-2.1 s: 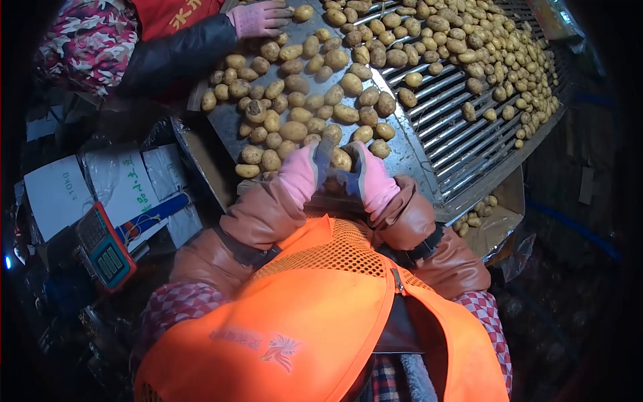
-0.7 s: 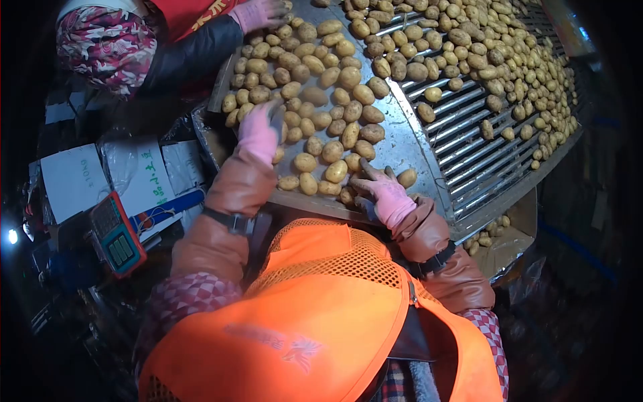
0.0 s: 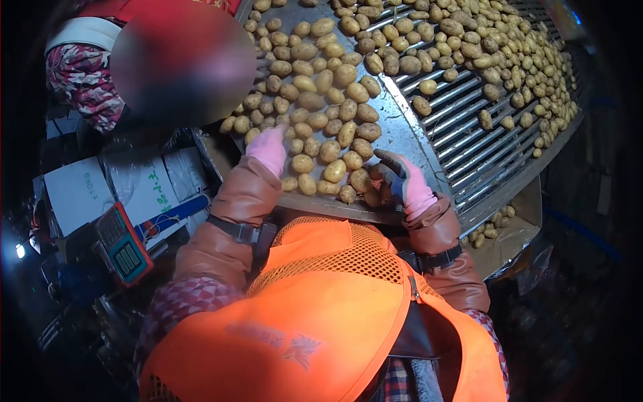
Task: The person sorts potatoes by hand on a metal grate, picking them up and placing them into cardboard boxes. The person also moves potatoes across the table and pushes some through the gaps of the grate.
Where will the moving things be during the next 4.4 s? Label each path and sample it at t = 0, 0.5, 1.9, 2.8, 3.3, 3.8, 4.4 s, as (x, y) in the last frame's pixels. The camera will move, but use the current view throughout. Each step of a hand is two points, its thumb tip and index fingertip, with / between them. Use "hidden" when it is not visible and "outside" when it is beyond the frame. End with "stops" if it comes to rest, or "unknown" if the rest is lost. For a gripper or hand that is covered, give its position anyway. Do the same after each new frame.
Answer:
yellow potato: hidden (360, 155) (509, 245) hidden hidden hidden hidden
blemished yellow potato: hidden hidden (336, 112) (476, 217) (478, 240) (479, 260) hidden
left hand: (276, 135)/(284, 123) (339, 147)/(343, 132) (339, 135)/(342, 117) (299, 77)/(300, 69) (387, 125)/(386, 107) (426, 191)/(421, 192) (302, 167)/(299, 141)
right hand: (381, 169)/(378, 153) (373, 157)/(361, 151) (504, 247)/(498, 231) (480, 215)/(487, 203) (487, 304)/(491, 302) (475, 255)/(481, 245) (460, 183)/(451, 170)

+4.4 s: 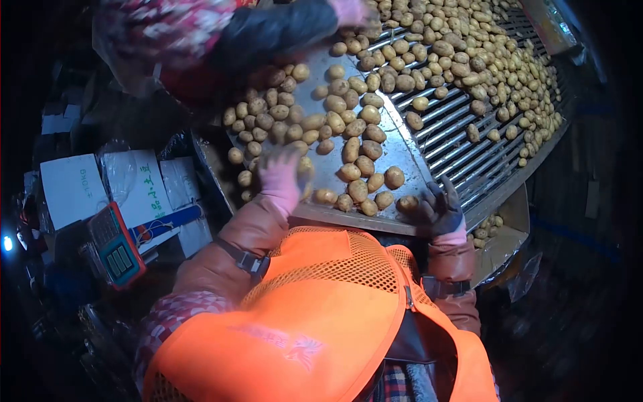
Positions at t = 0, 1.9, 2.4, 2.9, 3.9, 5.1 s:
pair of brownish potatoes: hidden hidden hidden hidden (392, 155) (421, 168)
left hand: (303, 175)/(301, 150) (355, 123)/(350, 94) (346, 181)/(358, 160) (385, 93)/(392, 86) (384, 134)/(384, 130) (298, 167)/(293, 148)
right hand: (451, 189)/(442, 178) (483, 205)/(476, 194) (466, 185)/(466, 177) (394, 182)/(392, 172) (392, 160)/(396, 135) (413, 161)/(419, 147)

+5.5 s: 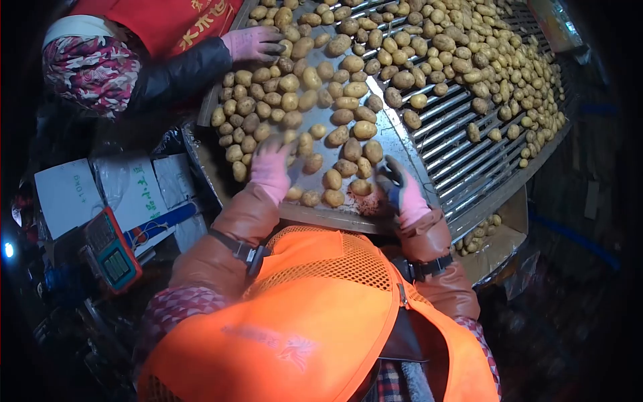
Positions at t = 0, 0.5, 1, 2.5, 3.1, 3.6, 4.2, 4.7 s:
handful of potatoes: hidden hidden (399, 178) (471, 221) hidden hidden hidden hidden
left hand: (298, 161)/(302, 140) (314, 98)/(313, 82) (335, 46)/(320, 31) (294, 99)/(278, 82) (325, 174)/(334, 162) (280, 124)/(291, 100) (282, 152)/(282, 128) (277, 113)/(283, 92)
right hand: (378, 179)/(385, 160) (366, 183)/(364, 162) (406, 152)/(394, 144) (485, 224)/(474, 225) (481, 198)/(472, 179) (346, 134)/(352, 105) (385, 173)/(389, 161) (368, 178)/(366, 164)

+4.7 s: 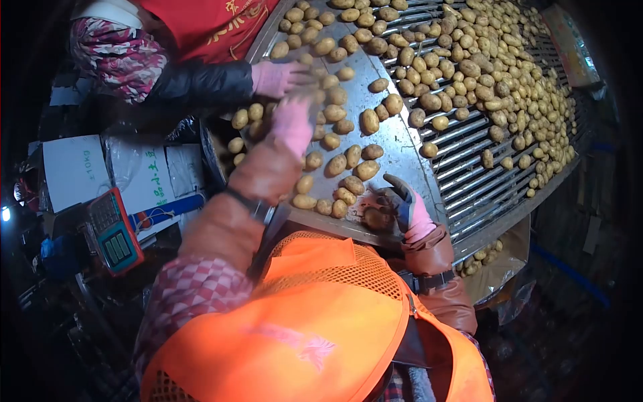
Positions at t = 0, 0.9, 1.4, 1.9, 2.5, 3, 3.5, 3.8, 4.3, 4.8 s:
handful of yellow potatoes: hidden hidden (390, 199) (413, 195) (458, 241) (433, 221) (395, 192) (410, 192) (404, 196) (426, 202)
left hand: (304, 118)/(312, 98) (302, 121)/(305, 108) (278, 90)/(280, 73) (379, 116)/(379, 97) (332, 199)/(342, 182) (332, 123)/(335, 109) (358, 59)/(367, 59) (327, 103)/(330, 90) (364, 129)/(368, 122) (415, 199)/(426, 174)
right hand: (385, 193)/(384, 178) (382, 187)/(374, 174) (394, 180)/(377, 178) (424, 195)/(414, 173) (474, 227)/(470, 214) (355, 204)/(348, 180) (406, 192)/(383, 168) (415, 193)/(410, 169) (414, 182)/(398, 172) (426, 211)/(409, 193)

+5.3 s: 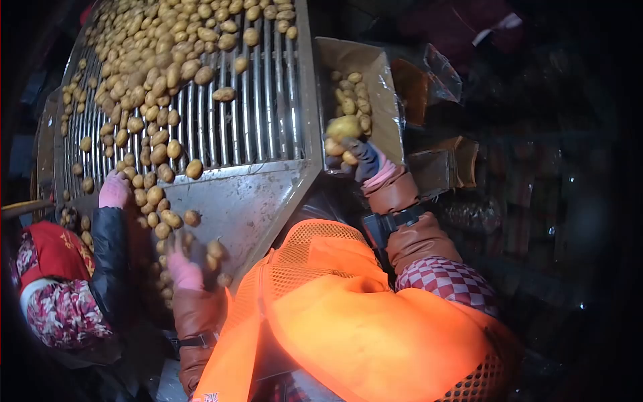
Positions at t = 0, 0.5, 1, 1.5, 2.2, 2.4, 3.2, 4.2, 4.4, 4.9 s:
handful of yellow potatoes: (343, 138) (421, 101) hidden hidden hidden hidden hidden hidden hidden hidden
pair of yellow potatoes: hidden hidden hidden hidden (244, 169) (338, 122) hidden hidden hidden hidden
handful of small potatoes: hidden hidden hidden hidden hidden hidden (243, 209) (231, 219) (232, 216) (233, 231)
left hand: (199, 245)/(182, 230) (196, 246)/(188, 236) (210, 260)/(192, 243) (153, 228)/(141, 205) (144, 224)/(137, 221) (145, 260)/(138, 260) (173, 259)/(163, 253) (162, 276)/(151, 266) (155, 309)/(148, 304) (169, 291)/(160, 282)
right hand: (346, 139)/(329, 138) (421, 95)/(413, 94) (343, 110)/(342, 98) (205, 205)/(203, 194) (245, 153)/(231, 164) (350, 111)/(326, 110) (214, 193)/(215, 191) (204, 207)/(205, 207) (209, 200)/(211, 208) (207, 211)/(216, 228)

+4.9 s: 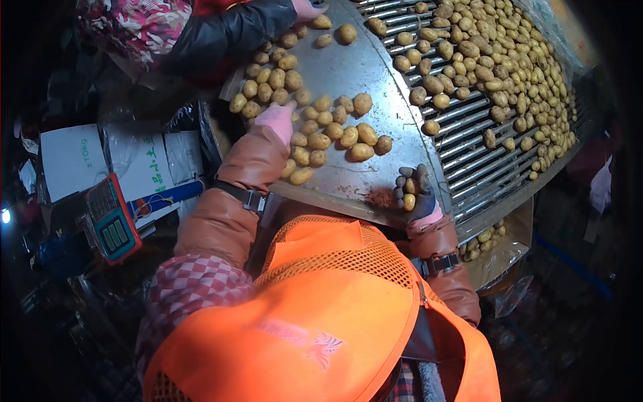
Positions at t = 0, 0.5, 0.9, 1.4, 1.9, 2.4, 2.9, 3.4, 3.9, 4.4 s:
handful of small potatoes: (409, 195) (401, 204) (468, 258) (449, 322) hidden hidden hidden hidden hidden hidden
left hand: (288, 120)/(291, 106) (375, 171)/(385, 147) (364, 165)/(389, 142) (355, 132)/(363, 104) (362, 146)/(363, 125) (291, 157)/(292, 134) (339, 115)/(338, 101) (298, 76)/(299, 64) (330, 47)/(341, 28) (305, 123)/(308, 103)
right hand: (424, 166)/(400, 173) (397, 194)/(382, 180) (481, 252)/(467, 243) (459, 319)/(453, 311) (454, 329)/(453, 326) (496, 260)/(497, 247) (451, 184)/(444, 177) (441, 164)/(434, 155) (427, 140)/(419, 133) (433, 137)/(428, 129)

